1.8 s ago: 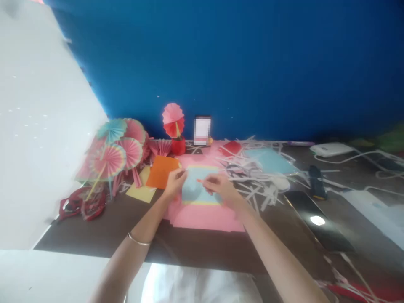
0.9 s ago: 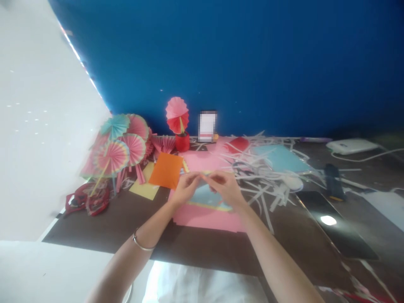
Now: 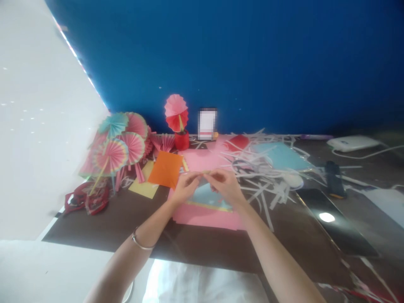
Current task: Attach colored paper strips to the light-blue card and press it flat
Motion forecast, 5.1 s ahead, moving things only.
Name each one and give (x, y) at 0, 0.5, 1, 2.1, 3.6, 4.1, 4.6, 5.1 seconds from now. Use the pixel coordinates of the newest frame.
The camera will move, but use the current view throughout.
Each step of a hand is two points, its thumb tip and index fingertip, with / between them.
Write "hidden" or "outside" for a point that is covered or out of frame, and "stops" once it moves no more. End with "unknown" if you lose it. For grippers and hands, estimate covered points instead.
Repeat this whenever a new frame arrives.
light-blue card with yellow edges: (206, 194) (206, 194) (206, 194) (208, 190) (208, 189) (209, 184) (206, 175) (210, 182)
orange paper strip: (205, 174) (205, 174) (205, 173) (205, 171) (204, 172) (202, 167) (192, 161) (198, 176)
left hand: (200, 176)/(205, 177) (201, 176)/(206, 176) (201, 173)/(203, 180) (197, 170)/(200, 176) (198, 170)/(202, 175) (191, 171)/(198, 166) unknown
right hand: (205, 175)/(209, 181) (205, 174)/(210, 181) (205, 175)/(207, 181) (208, 172)/(212, 177) (210, 171)/(212, 176) (206, 163)/(207, 166) (198, 156)/(198, 159) (202, 173)/(202, 175)

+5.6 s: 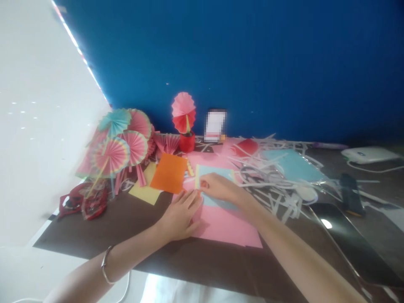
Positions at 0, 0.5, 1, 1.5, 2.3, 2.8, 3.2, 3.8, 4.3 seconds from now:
left hand: (203, 222)/(204, 199) (205, 225)/(204, 199) (204, 224)/(205, 199) (206, 224)/(204, 199) (205, 223)/(204, 200) (204, 223)/(205, 200) (204, 224)/(204, 201) (202, 220)/(204, 201) (206, 206)/(205, 190)
right hand: (206, 187)/(207, 191) (203, 184)/(204, 186) (202, 184)/(203, 187) (202, 185)/(202, 187) (201, 183)/(200, 185) (201, 177)/(204, 180) (202, 177)/(204, 180) (201, 177)/(205, 179) (202, 178)/(207, 178)

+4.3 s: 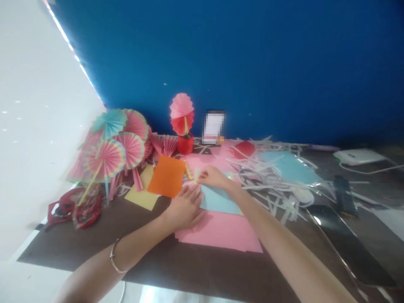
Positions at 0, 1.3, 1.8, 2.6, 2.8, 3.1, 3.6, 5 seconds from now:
left hand: (205, 210)/(204, 194) (199, 195)/(199, 181) (201, 205)/(200, 185) unknown
right hand: (200, 180)/(206, 181) (200, 175)/(201, 176) (200, 173)/(200, 174) (200, 174)/(201, 178) (200, 175)/(203, 179) (200, 173)/(202, 176) (198, 171)/(198, 174) (198, 171)/(200, 170)

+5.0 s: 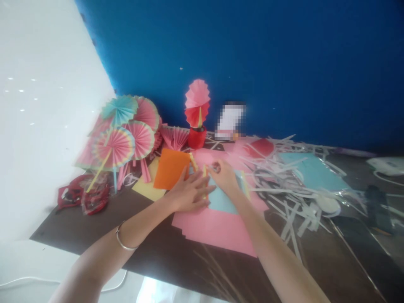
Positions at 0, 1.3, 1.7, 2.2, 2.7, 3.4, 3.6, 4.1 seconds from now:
light-blue card with yellow edges: (225, 194) (232, 235) (231, 242) (231, 237) (238, 207) (243, 201) (260, 209) (276, 214)
orange paper strip: (208, 178) (208, 197) (213, 193) (215, 190) (228, 175) stops
orange paper strip: hidden hidden hidden hidden (193, 190) (192, 169) (205, 176) (216, 194)
left hand: (209, 201)/(216, 187) (213, 199)/(212, 198) (212, 201)/(214, 192) (206, 194)/(209, 178) (171, 165)/(170, 157) (187, 167)/(181, 162) (199, 181)/(194, 177) (213, 198)/(212, 190)
right hand: (208, 167)/(211, 166) (223, 181)/(224, 184) (226, 184)/(227, 187) (233, 184)/(233, 187) (252, 177)/(251, 175) (234, 187)/(229, 178) (220, 192)/(220, 177) (237, 189)/(225, 180)

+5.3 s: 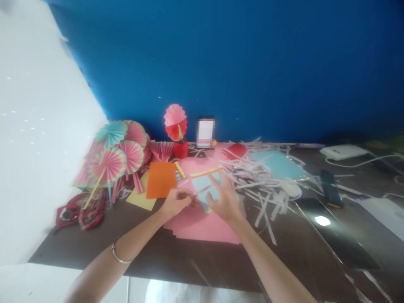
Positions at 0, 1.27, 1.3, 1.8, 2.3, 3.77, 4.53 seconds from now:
light-blue card with yellow edges: (209, 189) (209, 189) (209, 189) (209, 189) (209, 189) (215, 187) (210, 210)
orange paper strip: (206, 174) (206, 174) (206, 174) (206, 174) (206, 174) (193, 175) (209, 224)
orange paper strip: (201, 192) (198, 192) (198, 192) (204, 192) (188, 208) (248, 186) (234, 195)
white tape backing strip: (204, 189) (202, 182) (202, 182) (223, 180) hidden hidden hidden
left hand: (196, 196)/(196, 199) (196, 199)/(198, 200) (196, 199)/(198, 199) (190, 203)/(191, 200) (183, 202)/(184, 204) (187, 179)/(191, 179) (195, 190)/(189, 190)
right hand: (211, 189)/(207, 175) (201, 196)/(198, 199) (201, 195)/(199, 198) (235, 175)/(232, 176) unknown

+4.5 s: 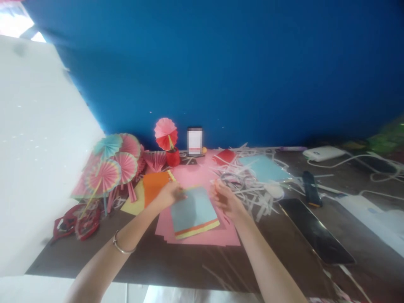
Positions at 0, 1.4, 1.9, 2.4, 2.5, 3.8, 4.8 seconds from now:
light-blue card with yellow edges: (193, 212) (194, 211) (194, 210) (194, 209) (195, 209) (195, 209) (196, 204)
orange paper strip: (196, 227) (193, 226) (195, 223) (196, 223) (196, 223) (196, 223) (199, 217)
orange paper strip: (218, 198) (195, 189) (193, 191) (194, 192) (194, 192) (192, 185) (190, 186)
left hand: (185, 196)/(179, 195) (183, 187)/(186, 190) (184, 188)/(190, 187) (184, 189)/(190, 188) (184, 188)/(189, 188) (182, 187)/(184, 188) (187, 194)/(184, 181)
right hand: (215, 187)/(219, 190) (190, 190)/(199, 195) (183, 186)/(193, 193) (183, 185)/(194, 193) (185, 185)/(194, 192) (188, 187)/(193, 189) (186, 185)/(191, 190)

